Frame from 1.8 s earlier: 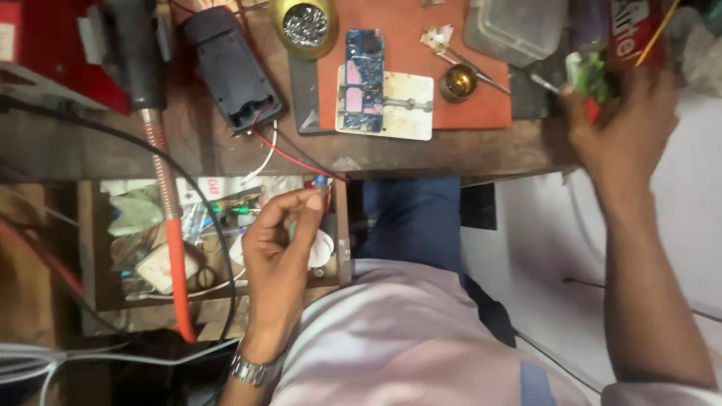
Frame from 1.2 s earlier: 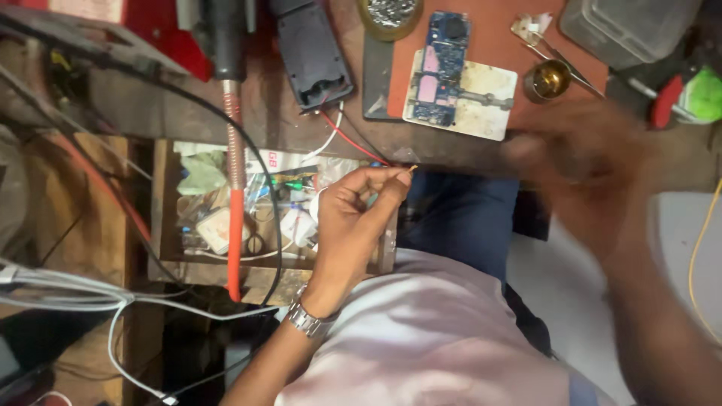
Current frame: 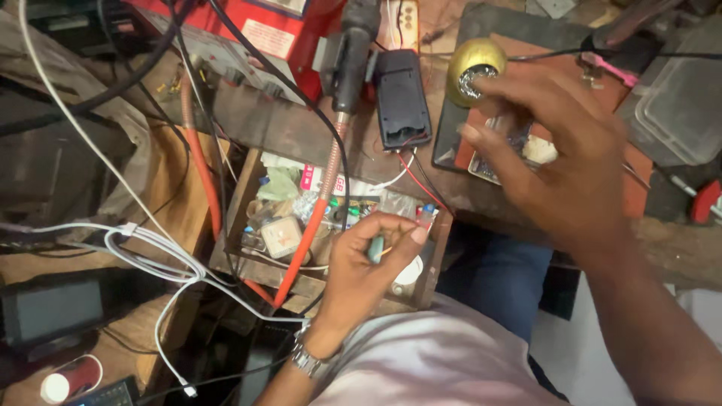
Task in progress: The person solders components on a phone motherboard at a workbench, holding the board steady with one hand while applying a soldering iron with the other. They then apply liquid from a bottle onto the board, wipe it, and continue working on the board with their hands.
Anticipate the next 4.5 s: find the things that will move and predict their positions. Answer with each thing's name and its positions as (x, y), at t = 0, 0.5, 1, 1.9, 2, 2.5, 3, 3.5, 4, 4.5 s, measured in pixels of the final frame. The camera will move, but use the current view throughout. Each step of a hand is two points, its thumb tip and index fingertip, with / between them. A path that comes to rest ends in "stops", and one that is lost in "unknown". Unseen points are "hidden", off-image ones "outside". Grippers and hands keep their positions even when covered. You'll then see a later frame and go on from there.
teal spool of copper desoldering wick: (376, 248) (301, 276) (223, 356) (530, 125) (539, 114) (542, 99) (539, 101) stops
blue and yellow soldering iron: hidden hidden hidden (659, 175) (658, 168) (649, 158) (638, 162) (639, 157) stops
left hand: (420, 237)/(418, 235) (342, 264)/(345, 261) (279, 362)/(277, 345) (561, 115)/(550, 123) (569, 105)/(559, 111) (570, 91)/(561, 99) (564, 96)/(555, 101) (568, 86)/(554, 94) stops
right hand: (477, 130)/(490, 85) outside (400, 32)/(406, 30) (638, 172)/(660, 159) (639, 166)/(656, 153) (630, 154)/(642, 145) (618, 159)/(627, 146) (619, 153)/(632, 140) (616, 155)/(628, 144) (617, 152)/(628, 144)

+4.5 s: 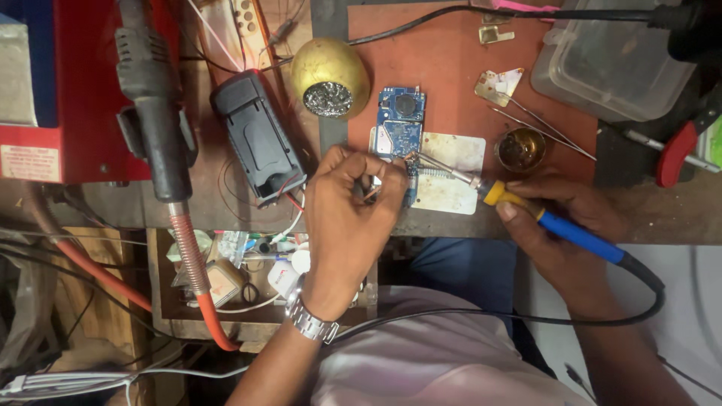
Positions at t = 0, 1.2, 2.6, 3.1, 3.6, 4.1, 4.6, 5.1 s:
teal spool of copper desoldering wick: (360, 189) (350, 192) stops
right hand: (509, 209)/(524, 192) (502, 212)/(518, 196) (505, 212)/(520, 201) (501, 213)/(516, 199) (501, 212)/(514, 199) (500, 212)/(513, 196) (497, 212)/(508, 193) (496, 212)/(507, 195)

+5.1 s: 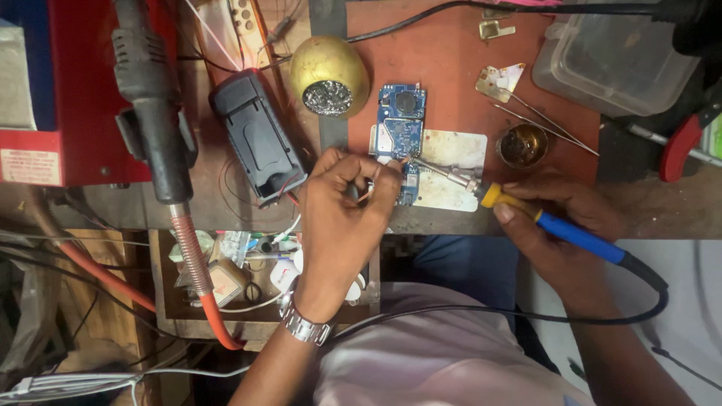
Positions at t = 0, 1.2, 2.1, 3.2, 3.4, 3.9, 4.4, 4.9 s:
teal spool of copper desoldering wick: (352, 192) (343, 195) (334, 197) (335, 194) (333, 194) (337, 195) (326, 198) (352, 185)
blue and yellow soldering iron: (531, 214) (527, 213) (517, 211) (514, 206) (514, 206) (517, 206) (541, 195) (535, 204)
left hand: (390, 174)/(390, 176) (381, 175)/(379, 187) (371, 173)/(367, 185) (368, 173)/(366, 182) (369, 173)/(367, 182) (373, 178)/(370, 183) (370, 177)/(363, 185) (385, 170)/(382, 175)
right hand: (504, 211)/(515, 194) (500, 207)/(512, 192) (489, 206)/(501, 191) (487, 202)/(499, 187) (488, 202)/(497, 186) (490, 202)/(500, 186) (519, 192)/(531, 183) (507, 199)/(521, 185)

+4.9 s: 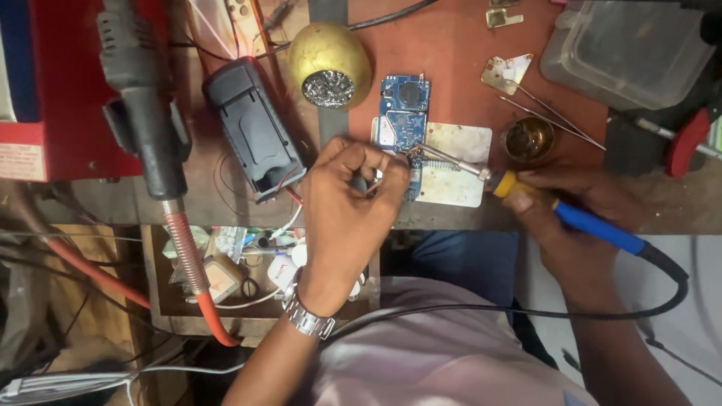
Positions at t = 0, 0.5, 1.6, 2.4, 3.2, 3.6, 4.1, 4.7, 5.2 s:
teal spool of copper desoldering wick: (360, 183) (362, 180) (361, 192) (361, 193) (359, 195) (358, 195) (350, 198) (335, 222) (335, 222)
blue and yellow soldering iron: (547, 203) (545, 204) (538, 224) (537, 221) (536, 222) (533, 221) (537, 221) (543, 220) (545, 221)
left hand: (395, 167)/(391, 172) (397, 161)/(392, 169) (398, 168)/(392, 176) (398, 173)/(393, 180) (399, 175)/(393, 183) (397, 178)/(391, 183) (389, 183)/(388, 187) (373, 199)/(366, 210) (375, 199)/(368, 209)
right hand: (518, 197)/(533, 184) (514, 197)/(531, 182) (510, 220)/(529, 198) (506, 217)/(523, 199) (508, 215)/(523, 199) (504, 214)/(520, 198) (510, 212)/(525, 192) (514, 216)/(526, 192) (517, 215)/(529, 191)

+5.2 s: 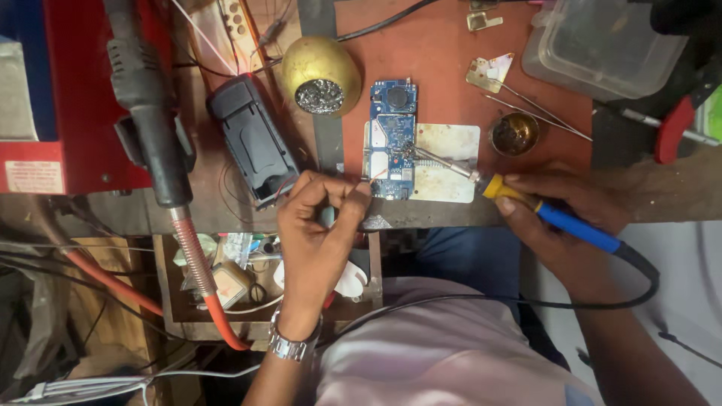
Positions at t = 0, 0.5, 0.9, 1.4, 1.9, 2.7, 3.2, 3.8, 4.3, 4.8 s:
teal spool of copper desoldering wick: (328, 214) (333, 209) (329, 211) (328, 211) (327, 208) (327, 207) (325, 207) (323, 209) (328, 194) (327, 195)
blue and yellow soldering iron: (531, 204) (533, 208) (530, 206) (529, 205) (527, 204) (531, 202) (528, 195) (527, 192) (530, 192) (527, 182)
left hand: (365, 191)/(360, 200) (374, 181)/(367, 191) (368, 185)/(362, 196) (366, 184)/(361, 193) (365, 181)/(360, 190) (364, 181)/(361, 188) (363, 181)/(360, 188) (360, 183)/(355, 193) (368, 166)/(360, 175) (369, 165)/(361, 175)
right hand: (504, 201)/(514, 176) (505, 202)/(515, 182) (503, 202)/(512, 184) (501, 200)/(512, 178) (498, 199)/(509, 182) (502, 197)/(513, 182) (502, 191)/(514, 176) (501, 190)/(513, 173) (502, 188)/(515, 166) (502, 178)/(518, 156)

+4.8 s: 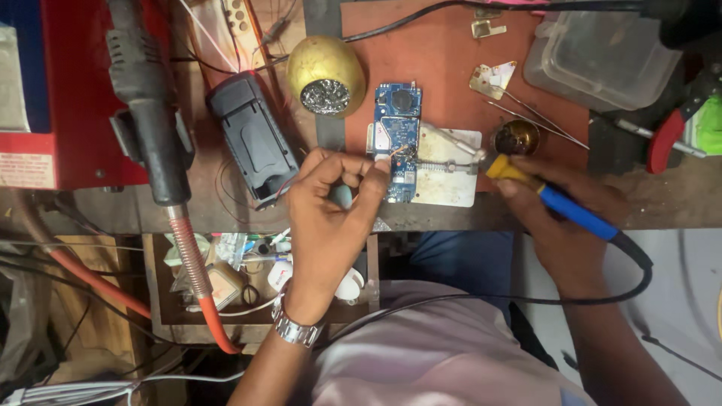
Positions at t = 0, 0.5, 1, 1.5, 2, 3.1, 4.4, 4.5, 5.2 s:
teal spool of copper desoldering wick: (341, 196) (338, 191) (336, 194) (342, 157) (335, 158) (323, 159) (320, 154) (318, 154) (307, 153)
blue and yellow soldering iron: (535, 188) (533, 188) (533, 186) (522, 179) (514, 175) (510, 175) (497, 167) (496, 165) (486, 161)
left hand: (385, 168)/(375, 177) (379, 161)/(372, 170) (376, 162)/(367, 171) (372, 133)/(368, 142) (366, 131)/(362, 143) (351, 135)/(350, 145) (346, 132)/(342, 143) (344, 131)/(341, 144) (331, 128)/(330, 138)
right hand: (510, 184)/(525, 162) (505, 186)/(520, 163) (505, 185)/(520, 162) (497, 176)/(512, 153) (489, 171)/(504, 154) (487, 173)/(500, 157) (470, 167)/(484, 142) (468, 165)/(481, 145) (461, 165)/(475, 145)

